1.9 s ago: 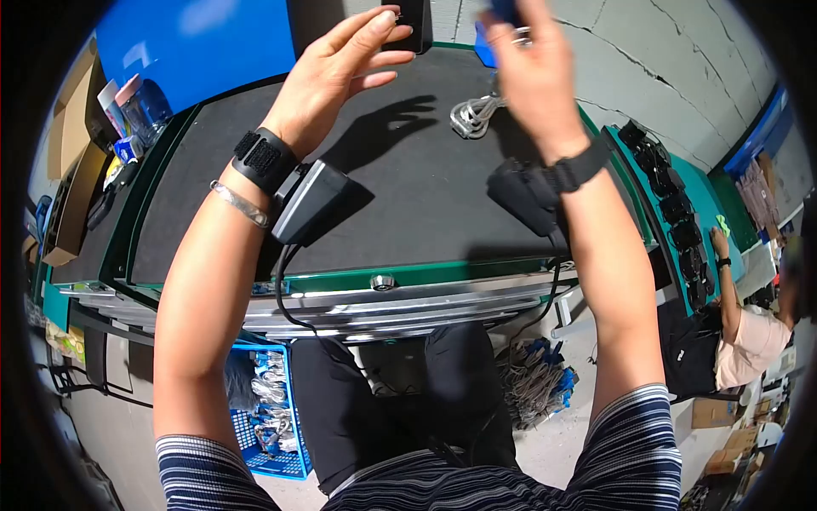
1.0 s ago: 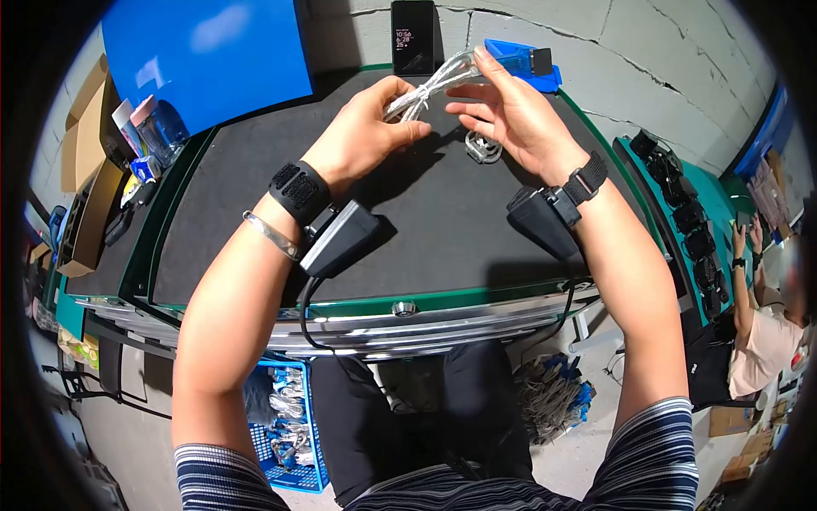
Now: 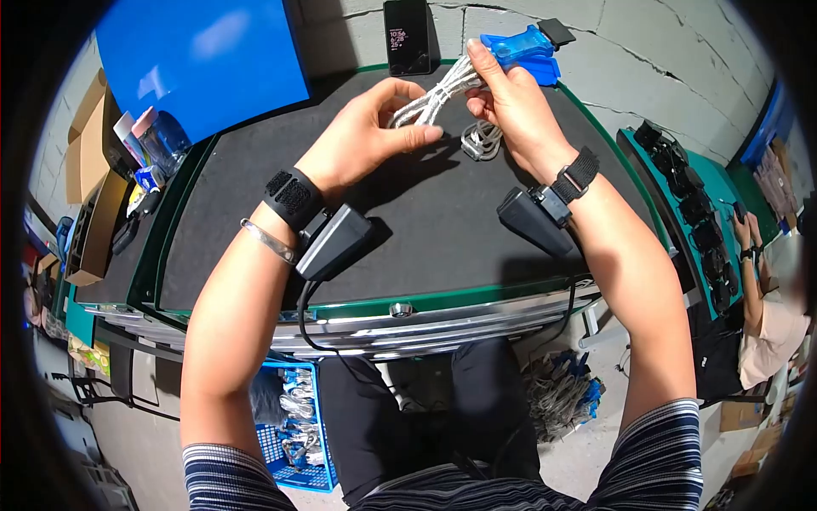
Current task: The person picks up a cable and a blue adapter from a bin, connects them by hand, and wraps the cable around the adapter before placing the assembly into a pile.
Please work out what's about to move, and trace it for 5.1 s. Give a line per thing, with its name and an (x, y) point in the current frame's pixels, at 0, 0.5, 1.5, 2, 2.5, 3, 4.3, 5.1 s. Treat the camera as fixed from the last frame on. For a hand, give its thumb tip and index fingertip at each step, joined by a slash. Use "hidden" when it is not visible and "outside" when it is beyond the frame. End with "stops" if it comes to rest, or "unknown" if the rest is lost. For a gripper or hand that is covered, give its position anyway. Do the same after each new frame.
coiled silver cable with blue adapter and black end: (457, 80) (444, 88) (428, 100) (375, 73) (368, 68) (361, 61) (393, 94) (394, 156)
coiled silver cable with translucent blue adapter: (481, 139) (481, 139) (481, 139) (481, 139) (485, 112) (336, 35) (431, 23) (164, 158)
small red terminal circuit board: hidden hidden hidden hidden hidden (405, 163) (499, 172) hidden
left hand: (440, 138)/(428, 102) (427, 125)/(416, 103) (424, 95)/(446, 133) (379, 74)/(388, 99) (373, 73)/(379, 96) (383, 72)/(388, 87) (403, 120)/(396, 125) (389, 59)/(439, 93)
right hand: (472, 45)/(462, 85) (453, 54)/(458, 95) (455, 56)/(436, 94) (514, 83)/(504, 72) (504, 117)/(494, 95) (475, 42)/(453, 29) (511, 29)/(479, 18) (446, 93)/(423, 72)

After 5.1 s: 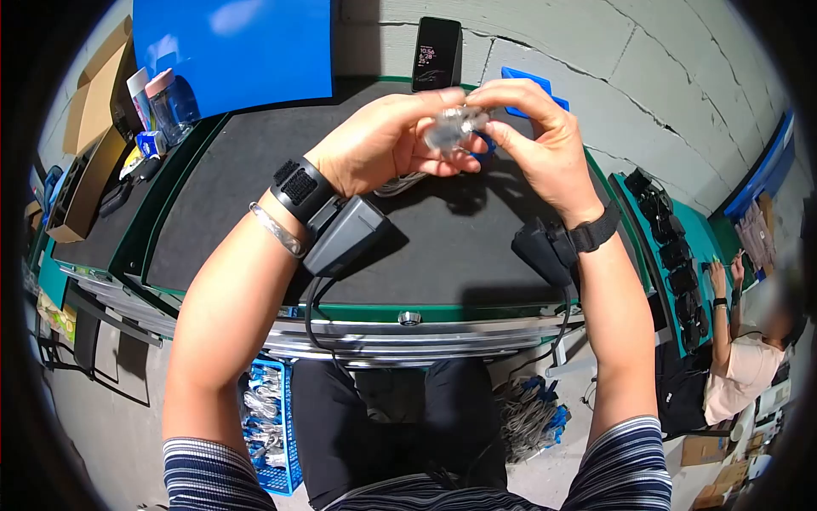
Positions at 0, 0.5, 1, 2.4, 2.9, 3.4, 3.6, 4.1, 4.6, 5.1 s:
coiled silver cable with blue adapter and black end: (403, 183) (403, 183) (403, 183) (403, 183) (403, 183) (403, 183) (403, 183) (403, 183) (460, 161) (415, 98)
coiled silver cable with translucent blue adapter: (457, 128) (507, 112) (519, 115) (549, 165) (574, 178) (559, 153) (551, 144) (530, 136) (572, 141) (595, 146)
small red terminal circuit board: hidden hidden (563, 54) (451, 58) (453, 56) (455, 53) (464, 34) (507, 43) (544, 55) (576, 67)
left hand: (453, 83)/(482, 123) (453, 132)/(456, 105) (461, 139)/(445, 121) (469, 154)/(479, 135) (468, 140)/(483, 128) (472, 125)/(465, 111) (470, 122)/(454, 114) (452, 114)/(427, 123) (437, 182)/(426, 153) (414, 121)/(402, 123)
right hand: (489, 125)/(476, 101) (507, 85)/(470, 113) (494, 95)/(468, 122) (486, 105)/(453, 133) (494, 100)/(480, 136) (497, 98)/(470, 117) (494, 99)/(468, 110) (476, 116)/(468, 110) (531, 91)/(512, 83) (531, 99)/(509, 90)

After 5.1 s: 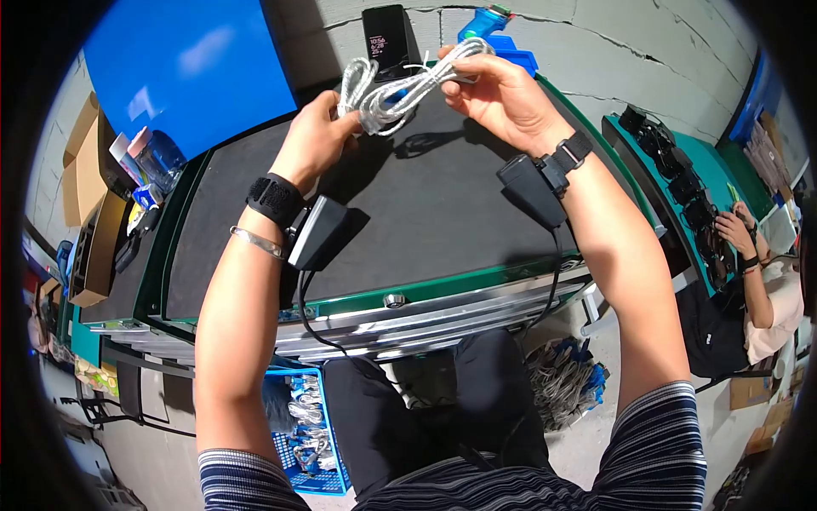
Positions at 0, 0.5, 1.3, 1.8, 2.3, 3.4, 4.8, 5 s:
coiled silver cable with blue adapter and black end: (354, 92) (387, 94) (334, 63) (406, 77) (384, 91) (393, 93) (408, 134) (418, 137)
coiled silver cable with translucent blue adapter: (431, 79) (417, 114) (413, 114) (434, 82) (411, 120) (425, 120) (429, 117) (433, 118)
small red terminal circuit board: (499, 11) (444, 11) (446, 21) (466, 28) (451, 18) hidden hidden (393, 123)
left hand: (362, 113)/(354, 118) (411, 118)/(405, 111) (362, 73)/(363, 64) (409, 136)/(400, 86) (412, 138)/(425, 122) (433, 133)/(439, 137) (397, 103)/(406, 121) (398, 111)/(406, 121)
right hand: (462, 57)/(440, 56) (434, 99)/(416, 97) (433, 89)/(415, 86) (411, 108)/(399, 70) (423, 86)/(402, 67) (409, 77)/(413, 50) (443, 132)/(412, 101) (438, 138)/(420, 95)

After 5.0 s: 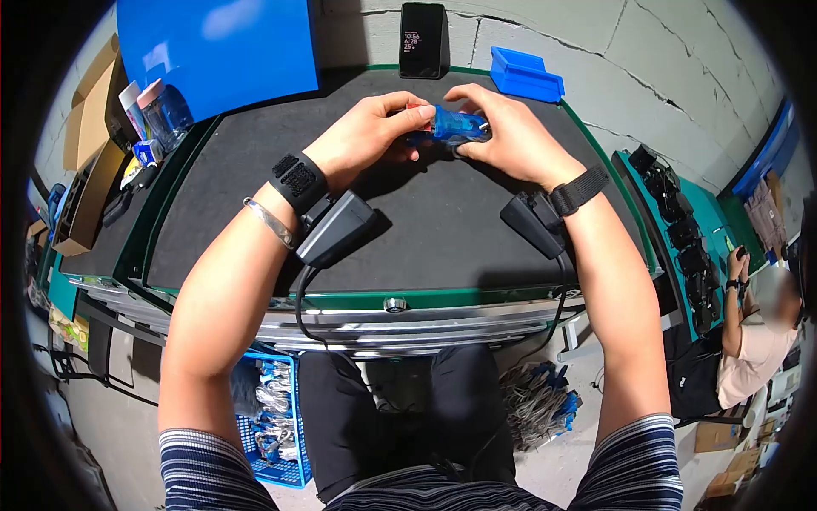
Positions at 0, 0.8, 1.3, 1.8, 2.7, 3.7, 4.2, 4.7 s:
coiled silver cable with blue adapter and black end: (447, 141) (438, 119) (447, 125) (446, 117) (440, 109) (448, 101) (439, 106) (440, 113)
coiled silver cable with translucent blue adapter: (465, 125) (472, 107) (469, 112) (476, 103) (474, 98) (481, 92) (474, 95) (470, 101)
small red terminal circuit board: (423, 121) (434, 88) (426, 96) (436, 83) (434, 75) (446, 70) (437, 76) (432, 85)
left hand: (433, 111)/(436, 122) (407, 130)/(404, 97) (419, 133)/(414, 98) (425, 131)/(412, 93) (407, 116)/(394, 80) (414, 116)/(409, 74) (410, 119)/(401, 79) (407, 124)/(399, 87)
right hand: (464, 145)/(455, 99) (463, 134)/(470, 107) (454, 140)/(460, 106) (458, 135)/(468, 103) (455, 130)/(466, 98) (459, 122)/(460, 91) (457, 127)/(462, 95) (455, 133)/(462, 101)

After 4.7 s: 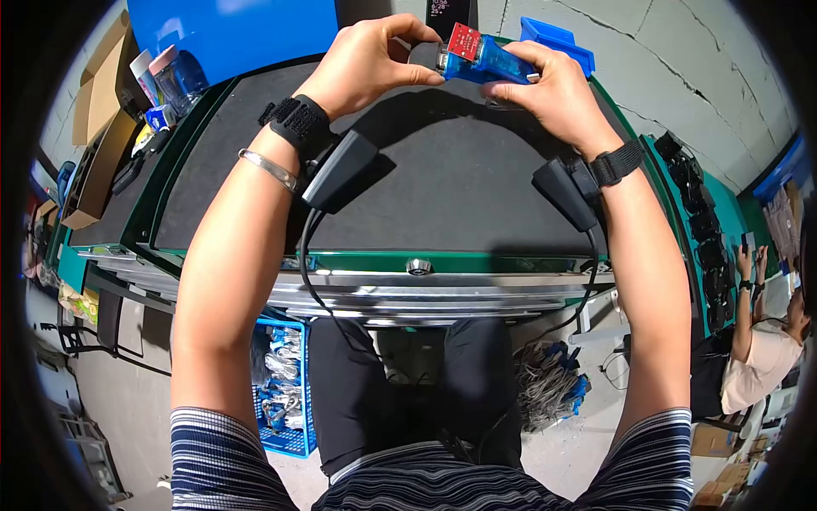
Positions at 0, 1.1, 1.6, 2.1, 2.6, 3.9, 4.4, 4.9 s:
coiled silver cable with blue adapter and black end: (472, 72) (480, 99) (480, 99) (480, 99) (480, 99) (480, 99) (472, 100) (485, 85)
coiled silver cable with translucent blue adapter: (504, 61) (488, 84) (493, 71) (502, 53) (519, 53) (496, 68) (500, 69) (492, 113)
small red terminal circuit board: (465, 42) (443, 71) (443, 57) (452, 43) (436, 32) (450, 54) (451, 54) (438, 120)
left hand: (438, 80)/(430, 43) (456, 100)/(454, 53) (454, 84)/(456, 40) (471, 69)/(459, 30) (456, 57)/(450, 20) (464, 88)/(464, 34) (432, 115)/(427, 89) (432, 83)/(427, 71)
right hand: (488, 91)/(495, 61) (479, 103)/(483, 75) (480, 91)/(482, 65) (513, 67)/(506, 49) (521, 66)/(520, 43) (493, 90)/(491, 64) (507, 85)/(500, 41) (514, 128)/(498, 81)

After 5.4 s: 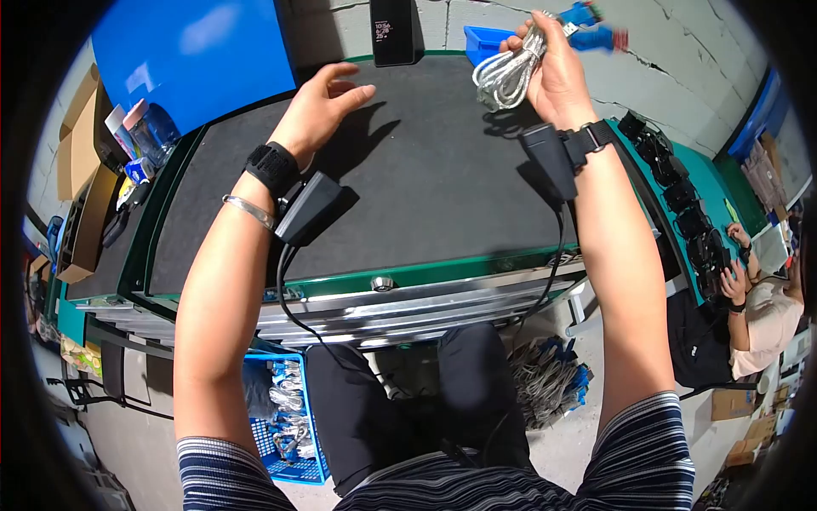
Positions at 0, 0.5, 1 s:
coiled silver cable with blue adapter and black end: (526, 54) (480, 49) (431, 63)
coiled silver cable with translucent blue adapter: (521, 74) (506, 73) (448, 83)
small red terminal circuit board: (619, 41) (552, 16) (515, 7)
left hand: (374, 91)/(358, 70) (416, 107)/(419, 111) (441, 144)/(428, 132)
right hand: (536, 13)/(523, 29) (519, 7)/(474, 13) (414, 69)/(402, 56)

